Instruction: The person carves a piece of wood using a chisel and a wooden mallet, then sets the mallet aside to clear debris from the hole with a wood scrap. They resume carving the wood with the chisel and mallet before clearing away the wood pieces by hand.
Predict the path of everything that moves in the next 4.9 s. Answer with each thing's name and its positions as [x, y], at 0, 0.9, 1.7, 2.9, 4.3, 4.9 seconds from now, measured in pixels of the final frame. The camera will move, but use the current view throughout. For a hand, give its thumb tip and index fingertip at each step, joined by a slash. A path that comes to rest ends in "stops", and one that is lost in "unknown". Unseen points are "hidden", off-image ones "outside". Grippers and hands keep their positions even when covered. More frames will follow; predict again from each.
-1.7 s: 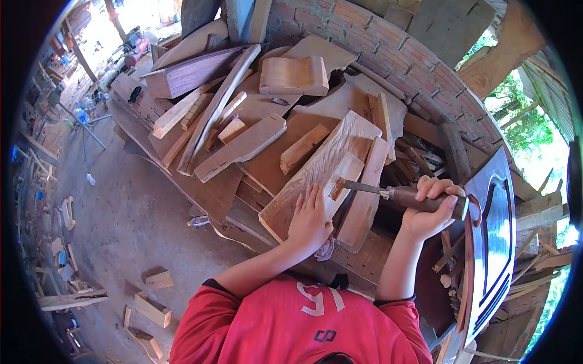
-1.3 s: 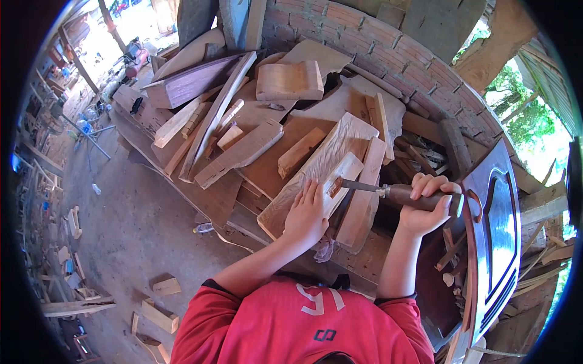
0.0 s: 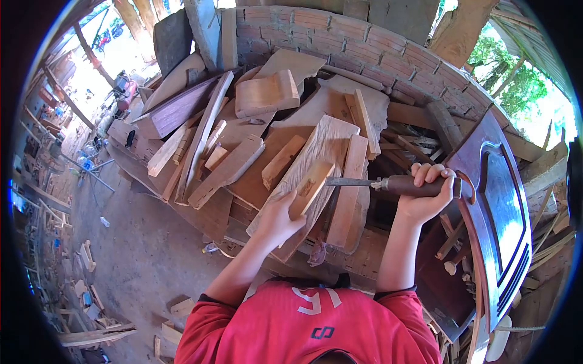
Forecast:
wood-handled chisel: [392, 185] [373, 186] [366, 173] [365, 178] [334, 155] [327, 142]
small pale mortised wood block: [307, 193] [310, 203] [308, 203] [308, 203] [289, 201] [289, 201]
long wooden plank mallet: [349, 191] [349, 191] [349, 191] [349, 191] [349, 191] [353, 175]
left hand: [303, 218]/[295, 192] [308, 217]/[306, 197] [308, 215]/[307, 196] [308, 215]/[307, 196] [351, 171]/[342, 140] [344, 152]/[338, 141]
right hand: [453, 179]/[444, 174] [405, 170]/[403, 166] [392, 137]/[394, 139] [391, 143]/[389, 147] [323, 145]/[329, 126] [345, 205]/[362, 199]

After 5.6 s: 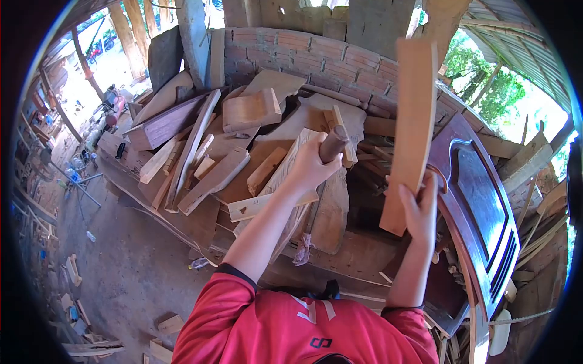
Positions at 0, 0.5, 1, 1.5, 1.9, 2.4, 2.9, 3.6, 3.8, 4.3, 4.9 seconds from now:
wood-handled chisel: [330, 150] [341, 159] [310, 153] [311, 154] [318, 157] [315, 156] [310, 156] [313, 155] [311, 155] [314, 156] [322, 161]
long wooden plank mallet: [413, 136] [454, 138] [458, 145] [462, 144] [479, 157] [480, 156] [486, 168] [374, 133] [485, 165] [480, 166] [358, 152]
left hand: [339, 159]/[330, 149] [347, 170]/[340, 159] [325, 164]/[318, 158] [325, 162]/[318, 156] [330, 169]/[326, 155] [327, 167]/[321, 157] [327, 166]/[318, 159] [328, 164]/[320, 162] [325, 166]/[317, 164] [329, 167]/[322, 160] [333, 171]/[326, 161]
right hand: [400, 184]/[412, 174] [409, 189]/[424, 171] [411, 188]/[426, 169] [419, 181]/[432, 163] [446, 177]/[450, 162] [433, 178]/[441, 168] [435, 188]/[445, 175] [381, 199]/[398, 183] [442, 185]/[456, 169] [444, 181]/[453, 171] [394, 197]/[411, 178]

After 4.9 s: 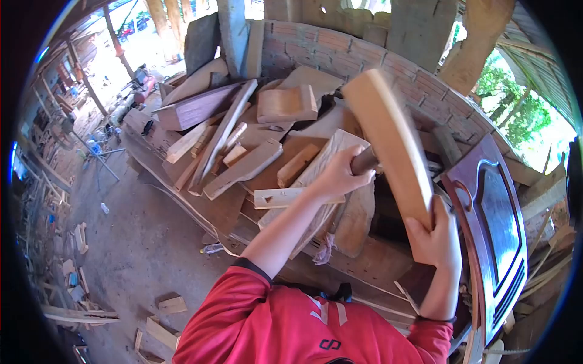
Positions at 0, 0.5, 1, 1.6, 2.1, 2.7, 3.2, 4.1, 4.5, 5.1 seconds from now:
wood-handled chisel: [361, 164] [353, 159] [342, 154] [354, 158] [366, 160] [368, 162] [371, 166] [368, 171] [355, 165] [357, 168]
long wooden plank mallet: [401, 159] [424, 165] [456, 155] [405, 173] [451, 154] [411, 168] [416, 160] [360, 227] [359, 229] [355, 222]
left hand: [371, 175]/[364, 164] [363, 172]/[360, 157] [354, 169]/[351, 158] [366, 173]/[362, 159] [373, 175]/[370, 160] [373, 179]/[372, 166] [374, 182]/[372, 167] [374, 185]/[369, 173] [364, 178]/[361, 166] [368, 182]/[365, 167]
right hand: [429, 207]/[446, 191] [434, 222]/[445, 204] [445, 218]/[458, 196] [427, 230]/[439, 208] [451, 220]/[465, 199] [420, 221]/[433, 202] [415, 216]/[432, 204] [360, 232]/[373, 224] [357, 238]/[366, 236] [378, 177]/[396, 132]

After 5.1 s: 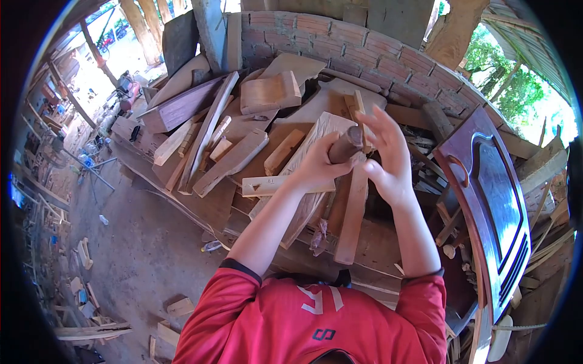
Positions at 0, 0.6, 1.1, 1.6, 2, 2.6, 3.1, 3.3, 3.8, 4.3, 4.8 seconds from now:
wood-handled chisel: [342, 149] [353, 162] [360, 171] [346, 155] [323, 144] [305, 127] [303, 129] [309, 127] [333, 132] [328, 137] [326, 140]
left hand: [354, 163]/[350, 148] [306, 192]/[292, 163] [306, 194]/[294, 164] stops
right hand: [361, 156]/[377, 107] [395, 132]/[388, 142] [411, 148]/[405, 154] [384, 129]/[391, 119] [332, 117]/[343, 103] [292, 90]/[301, 78] [295, 81]/[303, 74] [306, 84]/[313, 77] [347, 91]/[359, 80] [345, 97]/[358, 90] [345, 101]/[356, 93]

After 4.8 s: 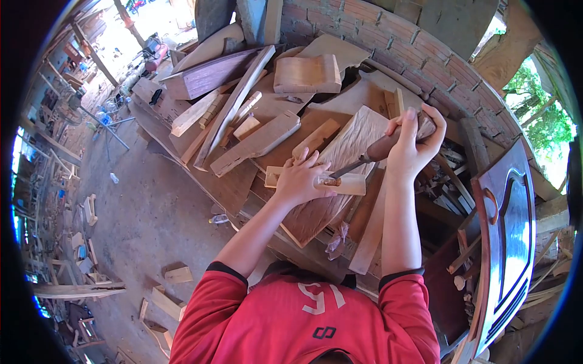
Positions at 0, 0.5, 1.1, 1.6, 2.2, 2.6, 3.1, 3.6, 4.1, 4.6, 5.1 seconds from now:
wood-handled chisel: [377, 150] [374, 149] [369, 163] [379, 142] [378, 141] [375, 139] [372, 137] [378, 142] [378, 146] [376, 144] [375, 142]
long wooden plank mallet: [373, 226] [373, 226] [373, 226] [373, 226] [382, 217] [387, 215] [454, 170] [440, 119] [444, 138] [528, 139] [547, 151]
left hand: [334, 196]/[327, 163] [334, 197]/[326, 163] [337, 191]/[325, 155] [386, 157]/[383, 136] [386, 154]/[383, 140] [385, 153]/[379, 138] [383, 150]/[381, 134] [385, 158]/[382, 139] [385, 161]/[378, 143] [381, 160]/[377, 148] [383, 155]/[378, 147]
right hand: [407, 111]/[421, 105] [398, 110]/[412, 104] [373, 133]/[399, 123] [391, 158]/[413, 127] [370, 231]/[383, 232] [381, 236]/[394, 236] [440, 199]/[456, 183] [443, 173]/[469, 109] [451, 185]/[467, 125] [504, 162]/[532, 130] [513, 165]/[534, 139]

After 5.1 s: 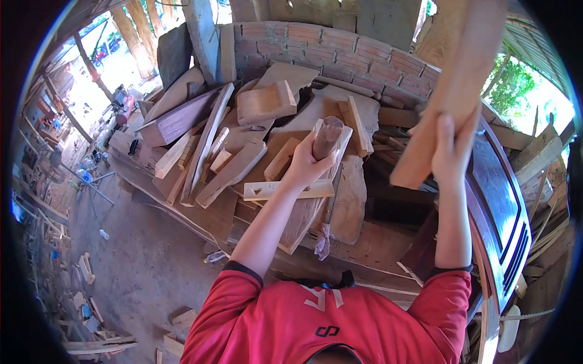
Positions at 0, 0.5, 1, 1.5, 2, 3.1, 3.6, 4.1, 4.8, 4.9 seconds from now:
wood-handled chisel: [324, 142] [325, 146] [328, 146] [326, 142] [326, 139] [313, 141] [311, 131] stops
long wooden plank mallet: [458, 86] [352, 120] [368, 195] [347, 204] [352, 206] [344, 211] stops
left hand: [334, 151]/[328, 145] [334, 155]/[331, 143] [337, 159]/[331, 145] [334, 155]/[331, 141] [335, 152]/[331, 137] [280, 181]/[266, 188] [276, 181]/[267, 187] stops
right hand: [436, 114]/[455, 87] [384, 164]/[382, 119] [369, 191]/[378, 185] [349, 204]/[356, 204] [357, 200]/[365, 193] [316, 98]/[316, 114] [315, 82]/[313, 98] [308, 76]/[307, 92] [312, 77]/[311, 94] [313, 78]/[312, 94]

